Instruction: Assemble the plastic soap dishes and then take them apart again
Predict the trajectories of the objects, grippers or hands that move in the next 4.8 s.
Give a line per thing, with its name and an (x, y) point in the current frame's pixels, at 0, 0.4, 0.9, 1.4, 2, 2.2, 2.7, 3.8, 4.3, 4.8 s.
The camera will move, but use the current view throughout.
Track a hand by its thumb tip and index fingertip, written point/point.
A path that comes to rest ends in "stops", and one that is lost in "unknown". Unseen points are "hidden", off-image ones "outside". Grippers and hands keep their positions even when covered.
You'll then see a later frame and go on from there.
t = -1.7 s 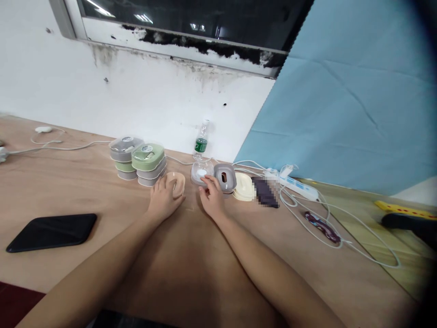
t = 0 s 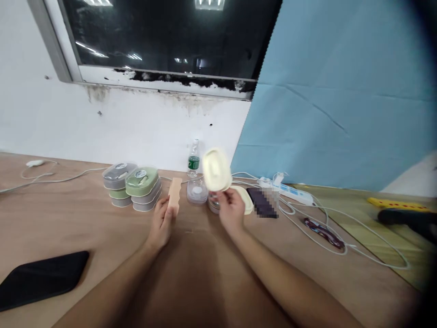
peach soap dish shell: (175, 195) (181, 197) (185, 201) (202, 210) (233, 185) (227, 189) (221, 190) stops
green soap dish shell: (141, 182) (141, 182) (141, 182) (141, 182) (141, 182) (141, 182) (141, 182) (141, 182) (144, 182) (158, 189)
clear plastic lid: (141, 177) (141, 177) (141, 177) (141, 177) (141, 177) (141, 177) (141, 177) (141, 177) (144, 177) (157, 182)
cream soap dish tray: (216, 170) (248, 191) (241, 192) stops
left hand: (170, 207)/(178, 203) (176, 209)/(183, 208) (177, 211)/(183, 209) (195, 229)/(198, 212) (206, 248)/(203, 228) (207, 253)/(205, 230) unknown
right hand: (219, 193)/(219, 193) (250, 199)/(252, 202) (252, 200)/(252, 209) (199, 247)/(199, 229) (232, 206)/(227, 197) (230, 205)/(223, 198) (227, 207)/(223, 197) (227, 209)/(229, 197) (227, 210)/(228, 198) (225, 217)/(224, 207)

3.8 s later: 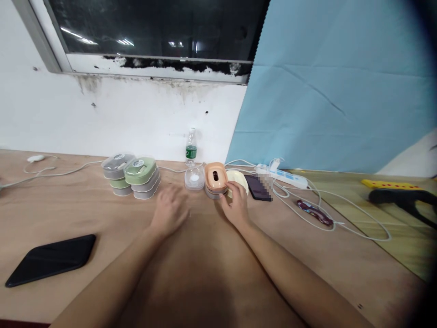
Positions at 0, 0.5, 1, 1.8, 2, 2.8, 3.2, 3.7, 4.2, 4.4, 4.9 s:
green soap dish shell: (141, 171) (142, 172) (155, 177) (196, 215) (196, 218) (195, 217) (199, 215) (196, 209) (196, 201) (197, 204) (199, 206)
clear plastic lid: (141, 166) (142, 167) (154, 171) (195, 209) (194, 196) (187, 178) (191, 174) stops
left hand: (189, 210)/(189, 197) (148, 182)/(135, 170) (158, 190)/(148, 176) (190, 227)/(193, 199) (188, 213)/(187, 189) (176, 199)/(179, 185) (202, 237)/(197, 204) (198, 221)/(191, 202) (190, 205)/(191, 201) (190, 206)/(195, 204) (189, 204)/(195, 205)
right hand: (223, 194)/(224, 182) (222, 195)/(223, 183) (220, 201)/(219, 191) (203, 223)/(202, 202) (207, 212)/(215, 191) (194, 196)/(188, 194) (193, 183)/(189, 177) (214, 207)/(211, 196) (211, 210)/(214, 190) (211, 207)/(214, 197) (213, 205)/(218, 202)

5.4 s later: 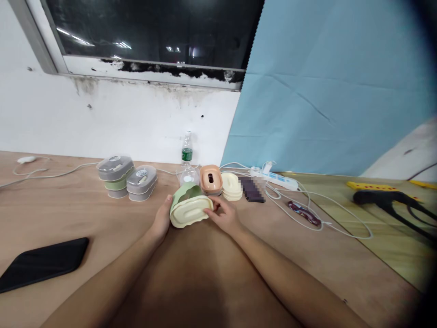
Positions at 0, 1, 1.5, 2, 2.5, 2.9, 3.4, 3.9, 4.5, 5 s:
green soap dish shell: (186, 193) (181, 197) (183, 199) (192, 188) (201, 177) (201, 171) (205, 176) stops
cream soap dish tray: (191, 211) (240, 176) (231, 181) stops
right hand: (206, 209)/(208, 199) (238, 186)/(240, 180) (228, 191)/(227, 187) (226, 188)/(226, 182) (228, 188)/(228, 182) (230, 186)/(229, 181) (230, 187)/(229, 182) (230, 187)/(230, 182) (211, 188)/(209, 178) (196, 222)/(190, 211)

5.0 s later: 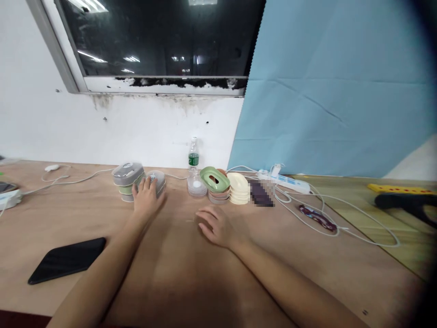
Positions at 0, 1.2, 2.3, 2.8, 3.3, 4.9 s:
grey soap dish shell: (154, 183) (189, 224) (190, 211) (176, 199) (171, 200) hidden
clear plastic lid: (154, 178) (194, 182) (198, 181) stops
cream soap dish tray: hidden hidden (192, 220) (184, 209) (193, 205) (242, 181)
left hand: (166, 191)/(160, 181) (182, 173)/(181, 173) (188, 213)/(193, 208) (173, 206)/(186, 205) (164, 199)/(177, 199) unknown
right hand: (204, 225)/(197, 214) (219, 192)/(215, 190) (200, 215)/(204, 196) (216, 201)/(214, 197) (213, 202)/(215, 192) (226, 200)/(226, 192)

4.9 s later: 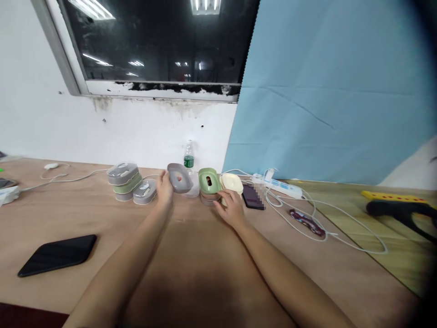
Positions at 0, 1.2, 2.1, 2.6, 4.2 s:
grey soap dish shell: (145, 192) (157, 199) (198, 215) (195, 215) (181, 203)
clear plastic lid: (145, 188) (157, 194) (190, 193) (189, 180) (188, 181)
right hand: (216, 202)/(217, 193) (215, 206)/(212, 199) (206, 215)/(210, 197) (202, 221)/(204, 204) (248, 179)/(248, 178)

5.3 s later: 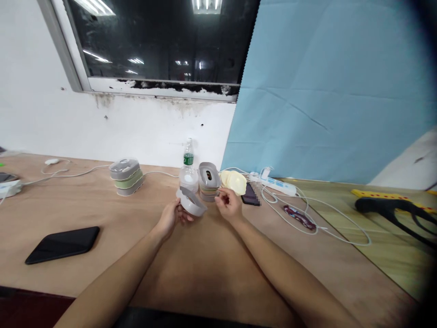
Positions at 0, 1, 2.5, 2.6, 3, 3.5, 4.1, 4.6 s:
grey soap dish shell: (191, 201) (196, 190) (212, 170) stops
grey soap dish with cream insert: (124, 169) (124, 169) hidden (122, 167) (184, 217) (190, 221) stops
clear plastic lid: (124, 165) (124, 165) hidden (121, 162) (185, 211) (190, 198) (189, 178) (190, 176)
right hand: (218, 196)/(220, 188) (204, 210)/(199, 203) (210, 208)/(206, 208) (210, 209)/(206, 207) (202, 222)/(201, 200) (207, 211)/(206, 195) (207, 209)/(204, 203) (202, 221)/(199, 205)

